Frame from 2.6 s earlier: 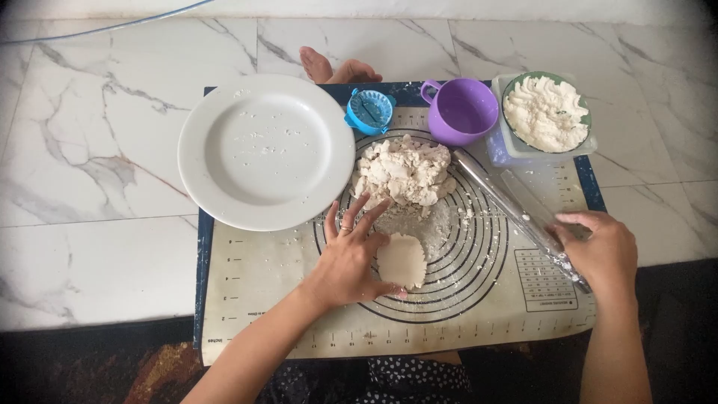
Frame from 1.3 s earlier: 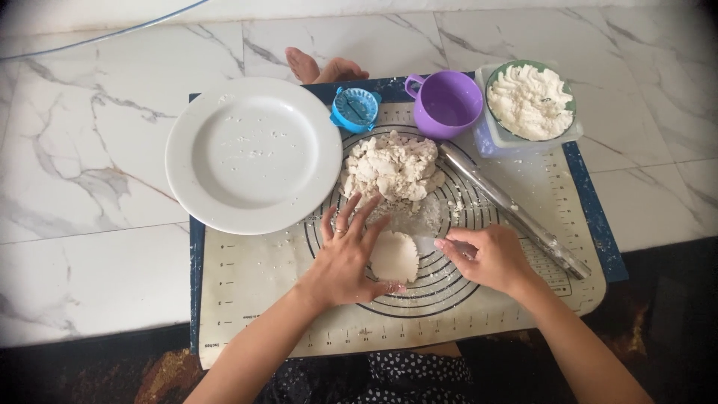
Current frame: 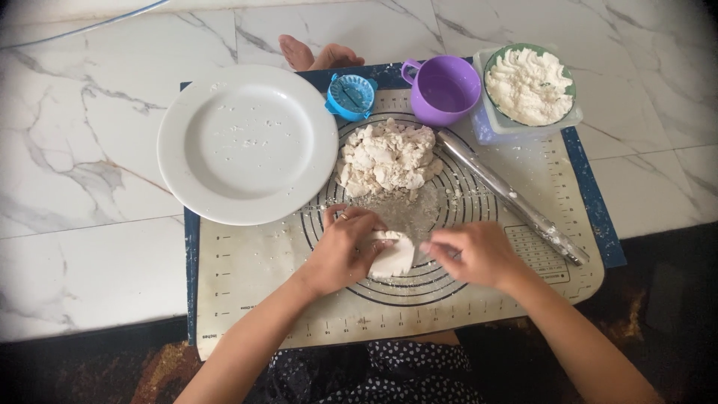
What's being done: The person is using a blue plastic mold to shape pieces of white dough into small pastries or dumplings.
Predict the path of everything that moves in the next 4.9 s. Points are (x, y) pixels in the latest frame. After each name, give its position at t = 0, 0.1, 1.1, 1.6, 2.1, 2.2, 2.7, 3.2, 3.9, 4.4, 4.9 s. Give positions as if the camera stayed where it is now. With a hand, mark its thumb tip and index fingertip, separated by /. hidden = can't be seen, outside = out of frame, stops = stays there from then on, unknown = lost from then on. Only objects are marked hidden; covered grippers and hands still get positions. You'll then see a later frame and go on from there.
blue plastic dumpling mold: (351, 97) (351, 97) (351, 97) (366, 74) (369, 156) (368, 153) (341, 174) (342, 160) (344, 154) (341, 146) (336, 138)
flattened white dough piece: (392, 254) (391, 240) (425, 141) (441, 128) (433, 94) (414, 100) (342, 166) (353, 169) (352, 163) (345, 157) (339, 152)
clear plastic knife: (440, 249) (443, 231) (427, 217) stops
left hand: (390, 245)/(385, 238) (389, 242)/(384, 234) (355, 124)/(325, 103) (391, 76)/(369, 76) (353, 146)/(343, 145) (352, 138)/(347, 136) (304, 149)/(353, 143) (319, 143)/(354, 142) (342, 158)/(349, 144) (335, 150)/(340, 139) (333, 150)/(332, 136)
right hand: (431, 244)/(437, 255) (444, 225)/(451, 235) (465, 100)/(417, 109) (467, 103)/(443, 104) (453, 62)/(436, 52) (428, 72)/(414, 56) (343, 157)/(330, 144) (359, 151)/(350, 123) (358, 142)/(353, 119) (357, 130)/(360, 107) (338, 138)/(359, 146)

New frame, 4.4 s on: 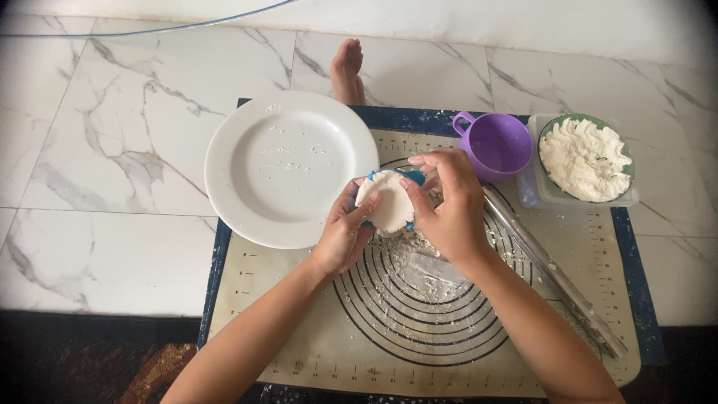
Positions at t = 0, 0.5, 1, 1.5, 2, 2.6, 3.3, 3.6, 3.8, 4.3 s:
blue plastic dumpling mold: (392, 199) (388, 189) (390, 187) (390, 189) (391, 191) (395, 194) (396, 190) (395, 187) stops
flattened white dough piece: (386, 201) (381, 196) (388, 192) (388, 196) (387, 200) (391, 197) (392, 194) (393, 192) (393, 192) (399, 185)
left hand: (376, 191)/(382, 180) (375, 192)/(375, 177) (354, 181)/(370, 176) (350, 178)/(375, 177) (353, 179)/(378, 178) (388, 203)/(387, 183) (378, 194)/(381, 177) (365, 187)/(376, 174) (364, 187)/(377, 174) (348, 181)/(373, 174)
right hand: (404, 178)/(412, 157) (384, 183)/(402, 193) (390, 183)/(408, 164) (391, 178)/(416, 143) (395, 184)/(398, 178) (400, 174)/(406, 154) (406, 172)/(406, 163) (392, 185)/(405, 165) (390, 185)/(406, 171) (398, 180)/(413, 163)

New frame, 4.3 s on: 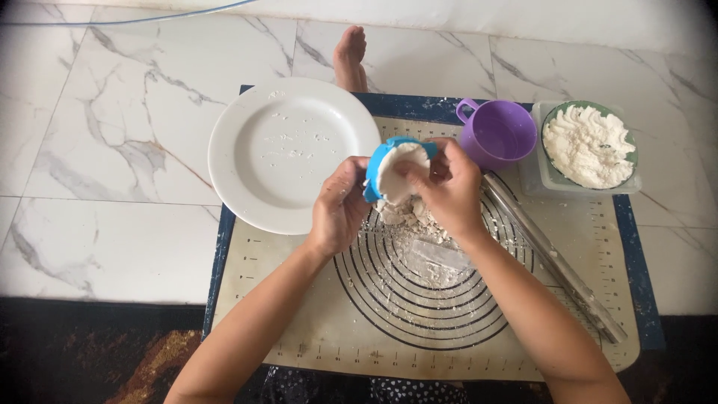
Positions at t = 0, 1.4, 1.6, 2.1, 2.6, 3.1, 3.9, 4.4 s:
blue plastic dumpling mold: (396, 169) (383, 171) (381, 175) (381, 184) (406, 199) (416, 199) (430, 219) (430, 220)
flattened white dough piece: (402, 172) (385, 161) (383, 165) (383, 177) (411, 191) (421, 189) (434, 214) (435, 216)
left hand: (351, 168)/(376, 161) (386, 189)/(384, 156) (397, 196)/(386, 161) (397, 199)/(387, 171) (418, 217)/(397, 198) (418, 219)/(404, 199) (424, 235)/(416, 214) (425, 236)/(417, 215)
right hand: (401, 167)/(416, 150) (388, 189)/(405, 149) (393, 187)/(401, 149) (405, 187)/(395, 158) (424, 166)/(405, 188) (429, 158)/(413, 188) (437, 190)/(417, 189) (443, 193)/(432, 204)

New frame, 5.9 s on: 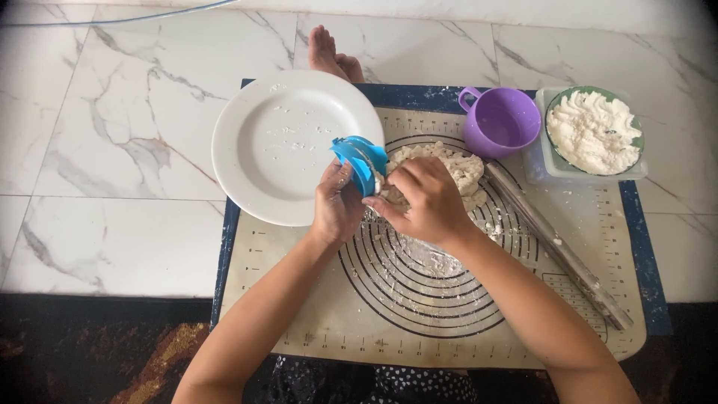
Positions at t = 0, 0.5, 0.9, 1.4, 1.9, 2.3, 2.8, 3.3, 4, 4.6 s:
blue plastic dumpling mold: (361, 163) (365, 165) (363, 165) (367, 165) (365, 165) (365, 163) (366, 165) (365, 167) (373, 158) (382, 157)
flattened white dough piece: hidden hidden hidden hidden hidden hidden hidden (366, 167) (373, 166) (380, 165)
left hand: (348, 160)/(361, 157) (354, 163)/(365, 156) (351, 159)/(362, 148) (357, 159)/(366, 143) (354, 157)/(361, 142) (349, 155)/(359, 140) (351, 155)/(360, 142) (349, 158)/(364, 141) (363, 159)/(366, 126) (376, 167)/(378, 139)
right hand: (367, 202)/(386, 187) (381, 193)/(392, 188) (393, 189)/(401, 185) (372, 192)/(370, 171) (369, 190)/(375, 171) (367, 198)/(379, 182) (371, 193)/(381, 180) (388, 183)/(394, 170) (397, 173)/(392, 165) (407, 163)/(402, 153)

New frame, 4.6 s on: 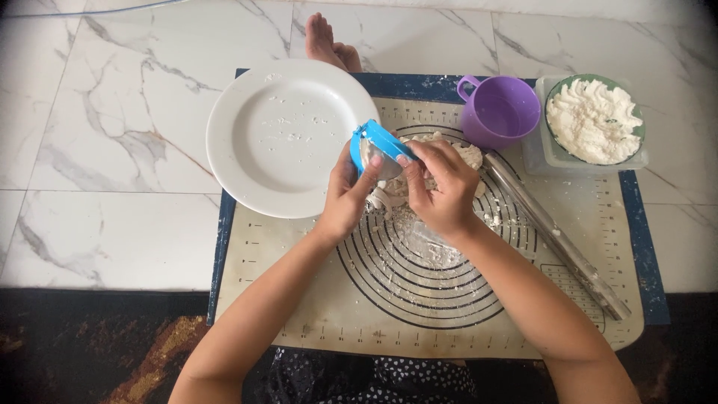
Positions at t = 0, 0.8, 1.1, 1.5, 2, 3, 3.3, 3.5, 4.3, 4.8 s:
blue plastic dumpling mold: (379, 149) (392, 152) (401, 150) (388, 130) (391, 135) (388, 131) (341, 105) (265, 96) (227, 111) (336, 143)
flattened white dough piece: (378, 157) (380, 165) (392, 159) (389, 151) (391, 159) (396, 166) (396, 150) (394, 154) (297, 92) (303, 88)
left hand: (374, 160)/(375, 130) (360, 151)/(380, 142) (362, 151)/(379, 152) (359, 152)/(371, 152) (365, 157)/(375, 157) (365, 155)/(377, 152) (326, 133)/(335, 125) (250, 121)/(248, 118) (207, 136)/(214, 129) (296, 127)/(311, 116)
right hand: (405, 155)/(400, 144) (422, 140)/(410, 139) (439, 127)/(429, 129) (394, 157)/(399, 133) (375, 175)/(400, 148) (384, 172)/(392, 158) (387, 159)/(391, 150) (385, 153)/(388, 148) (312, 90)/(319, 81) (433, 245)/(437, 234)

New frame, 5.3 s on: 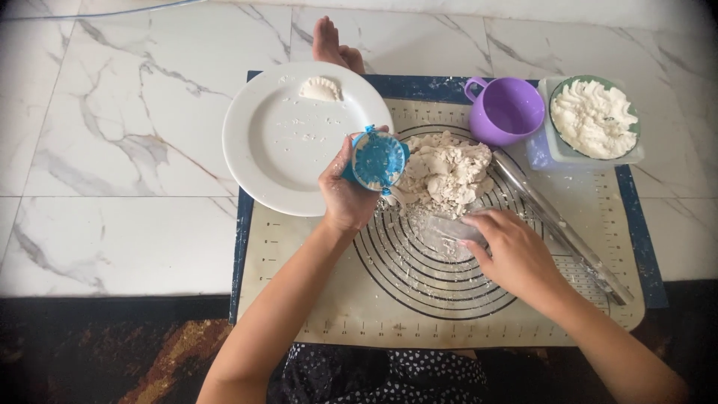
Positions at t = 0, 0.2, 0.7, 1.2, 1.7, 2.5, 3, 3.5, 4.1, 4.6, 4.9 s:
blue plastic dumpling mold: (377, 160) (377, 161) (380, 182) (391, 186) (394, 181) (386, 181) (389, 184) (393, 190) (398, 189) stops
clear plastic knife: (473, 232) (475, 234) (445, 165) (454, 184) (460, 201) (453, 197) (453, 193) (454, 195) (474, 183) (465, 193) (465, 193)
left hand: (340, 140)/(365, 136) (348, 149)/(366, 135) (348, 164)/(367, 157) (369, 178)/(400, 156) (403, 187)/(407, 161) (369, 165)/(398, 151) (374, 169)/(400, 158) (384, 179)/(402, 162) (381, 176)/(409, 160) stops
right hand: (471, 240)/(467, 220) (470, 240)/(473, 224) (417, 164)/(423, 148) (441, 172)/(408, 162) (438, 185)/(412, 165) (434, 181)/(411, 169) (435, 176)/(410, 168) (431, 182)/(412, 174) (420, 181)/(434, 178) (433, 179)/(421, 170) (437, 178)/(422, 175)

